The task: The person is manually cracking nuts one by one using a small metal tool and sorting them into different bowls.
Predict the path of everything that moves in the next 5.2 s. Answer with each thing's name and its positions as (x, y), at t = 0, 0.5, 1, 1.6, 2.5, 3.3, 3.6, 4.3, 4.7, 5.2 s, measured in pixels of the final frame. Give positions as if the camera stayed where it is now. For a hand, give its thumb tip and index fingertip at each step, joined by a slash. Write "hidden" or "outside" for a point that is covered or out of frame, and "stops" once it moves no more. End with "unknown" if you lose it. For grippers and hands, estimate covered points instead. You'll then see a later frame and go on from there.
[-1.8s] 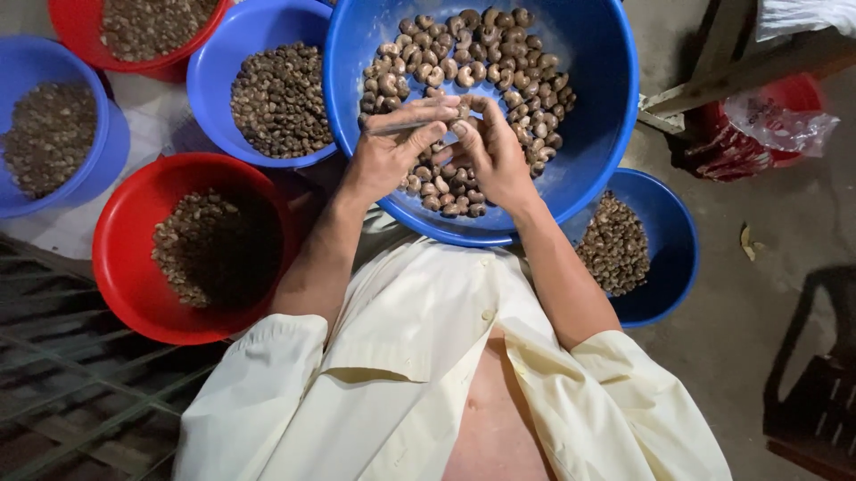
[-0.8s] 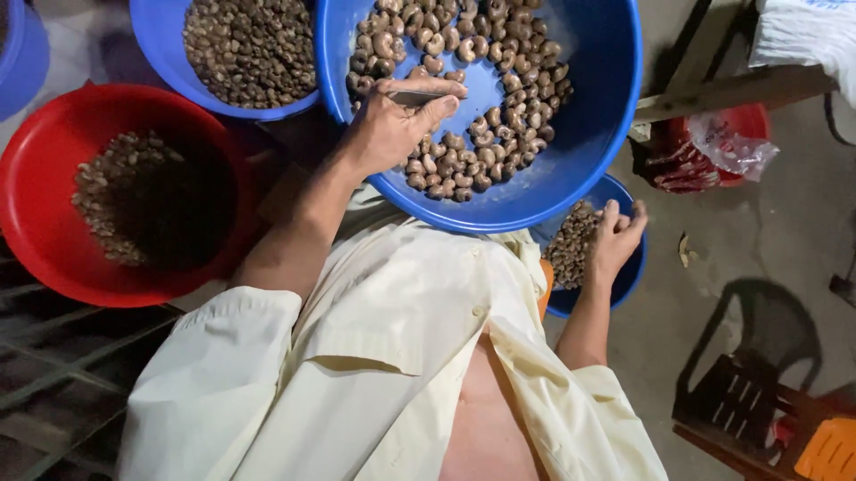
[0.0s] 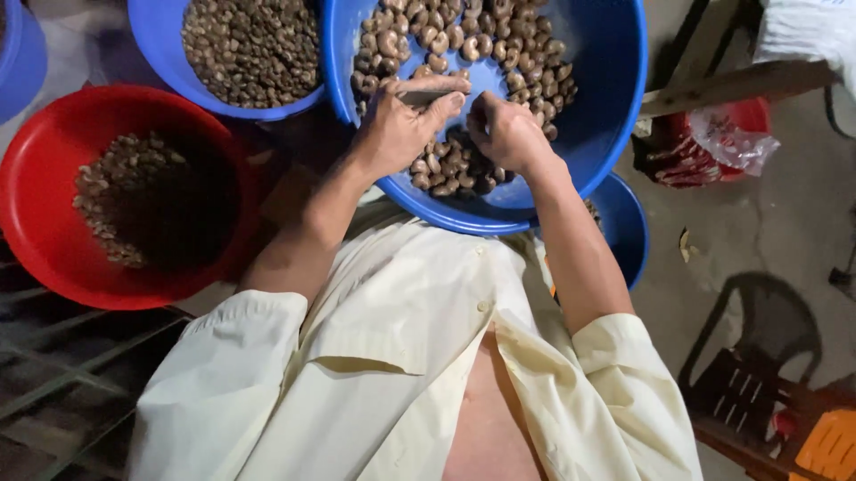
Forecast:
small metal knife: (428, 96) (411, 90) (406, 86) (411, 93) (423, 99) (420, 95) (414, 93) (426, 102) (422, 94) (422, 95)
cashew nut: hidden (464, 89) (464, 85) (472, 87) (472, 86) (468, 92) (465, 94) (476, 95) (486, 93) (648, 193)
left hand: (456, 102)/(465, 88) (451, 93)/(462, 75) (449, 88)/(460, 67) (451, 100)/(463, 80) (458, 106)/(471, 85) stops
right hand: (477, 129)/(483, 119) (466, 106)/(475, 89) (467, 107)/(479, 87) (482, 98)/(473, 87) (479, 99)/(479, 63) (458, 113)/(475, 76) (456, 116)/(475, 81) (469, 106)/(475, 96) (479, 108)/(495, 96) (640, 198)/(657, 194)

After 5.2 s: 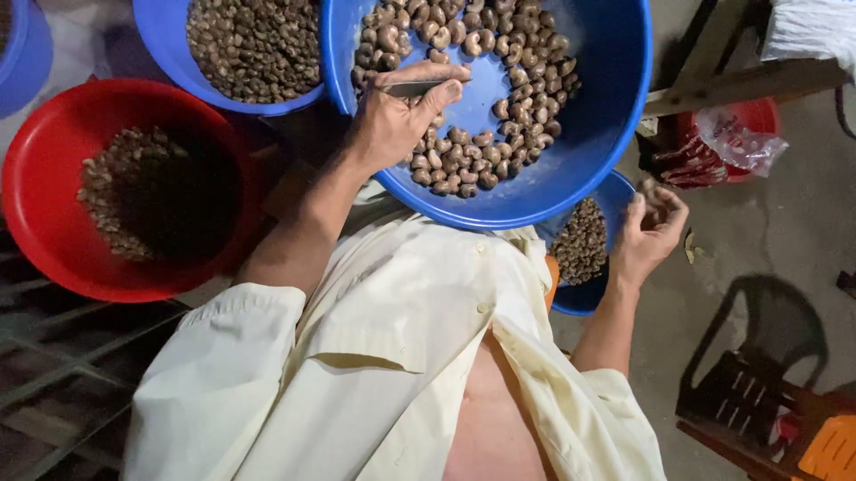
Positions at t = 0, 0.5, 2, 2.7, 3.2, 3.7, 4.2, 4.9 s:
right hand: (640, 196)/(657, 192) (500, 137)/(500, 105) (472, 96)/(482, 73) (465, 103)/(480, 82) (464, 103)/(481, 86) (459, 104)/(478, 63) (464, 104)/(479, 67) (472, 98)/(473, 70)

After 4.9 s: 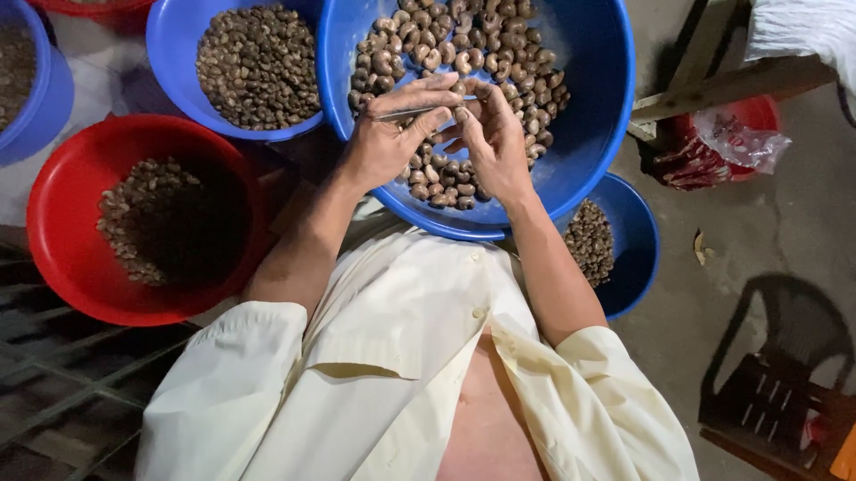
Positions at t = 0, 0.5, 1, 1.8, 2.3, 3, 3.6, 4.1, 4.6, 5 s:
cashew nut: (459, 96) (466, 106) (463, 111) (464, 109) (560, 119) hidden hidden hidden hidden hidden
cashew nut: hidden hidden hidden hidden hidden hidden hidden (468, 89) (459, 100) (459, 109)
right hand: (462, 112)/(461, 85) (482, 113)/(454, 98) (472, 110)/(454, 101) (475, 117)/(455, 99) (561, 129)/(560, 105) (652, 161)/(660, 142) (500, 113)/(502, 109) (479, 96)/(471, 70) (457, 117)/(456, 80) (448, 124)/(454, 86)

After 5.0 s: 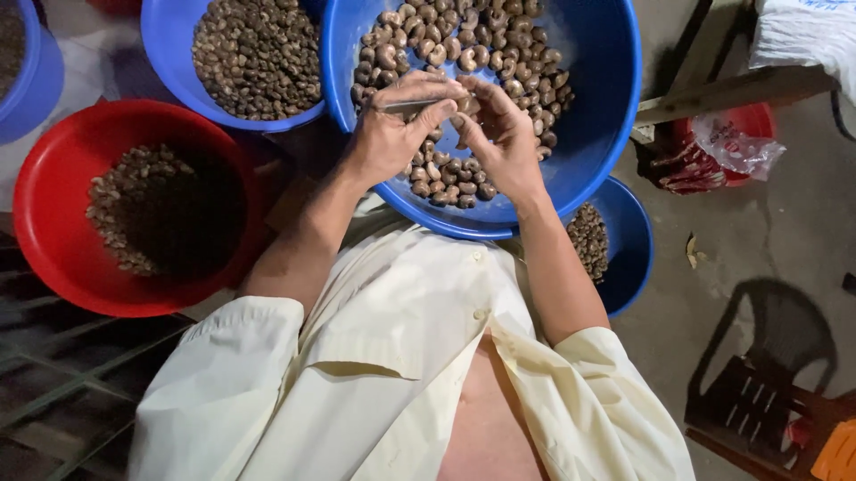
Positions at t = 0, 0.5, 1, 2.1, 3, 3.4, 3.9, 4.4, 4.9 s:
cashew nut: (465, 104) (463, 107) (467, 105) (462, 99) (463, 105) (461, 104) (470, 100) (566, 121) hidden
right hand: (453, 119)/(460, 80) (452, 126)/(457, 83) (451, 119)/(464, 87) (450, 118)/(470, 81) (463, 115)/(465, 79) (459, 119)/(466, 77) (474, 115)/(471, 77) (560, 137)/(574, 100) (641, 235)/(669, 223)

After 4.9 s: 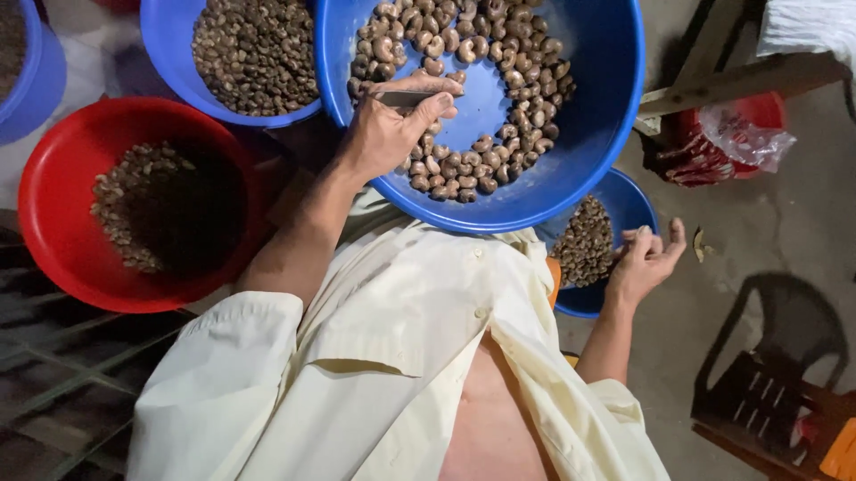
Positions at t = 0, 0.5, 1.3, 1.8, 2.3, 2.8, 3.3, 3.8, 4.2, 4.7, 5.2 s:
left hand: (448, 103)/(456, 94) (438, 96)/(447, 82) (437, 81)/(447, 72) (441, 84)/(452, 73) (448, 91)/(458, 76) stops
right hand: (647, 232)/(675, 219) (496, 106)/(487, 66) (455, 98)/(444, 75) (462, 90)/(455, 52) (462, 94)/(460, 57) (456, 103)/(460, 68) (450, 105)/(457, 73) (446, 99)/(458, 75) (447, 100)/(458, 74) (446, 102)/(461, 72) (453, 99)/(458, 74)

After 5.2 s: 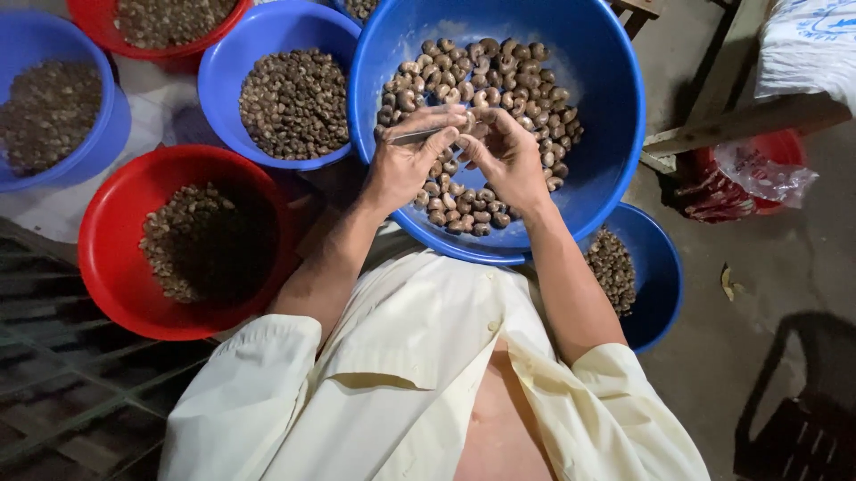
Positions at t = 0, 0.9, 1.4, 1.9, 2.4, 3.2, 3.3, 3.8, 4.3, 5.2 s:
cashew nut: (467, 123) (470, 124) (468, 136) (668, 208) hidden hidden hidden hidden hidden hidden
cashew nut: hidden hidden hidden hidden hidden hidden hidden (483, 120) (471, 129) (469, 134)
right hand: (464, 138)/(468, 116) (474, 131)/(463, 116) (478, 137)/(465, 134) (674, 207)/(669, 196) (673, 246)/(669, 241) (515, 137)/(503, 112) (508, 138)/(504, 126) (485, 134)/(486, 131) (469, 142)/(472, 127) (472, 143)/(475, 131)

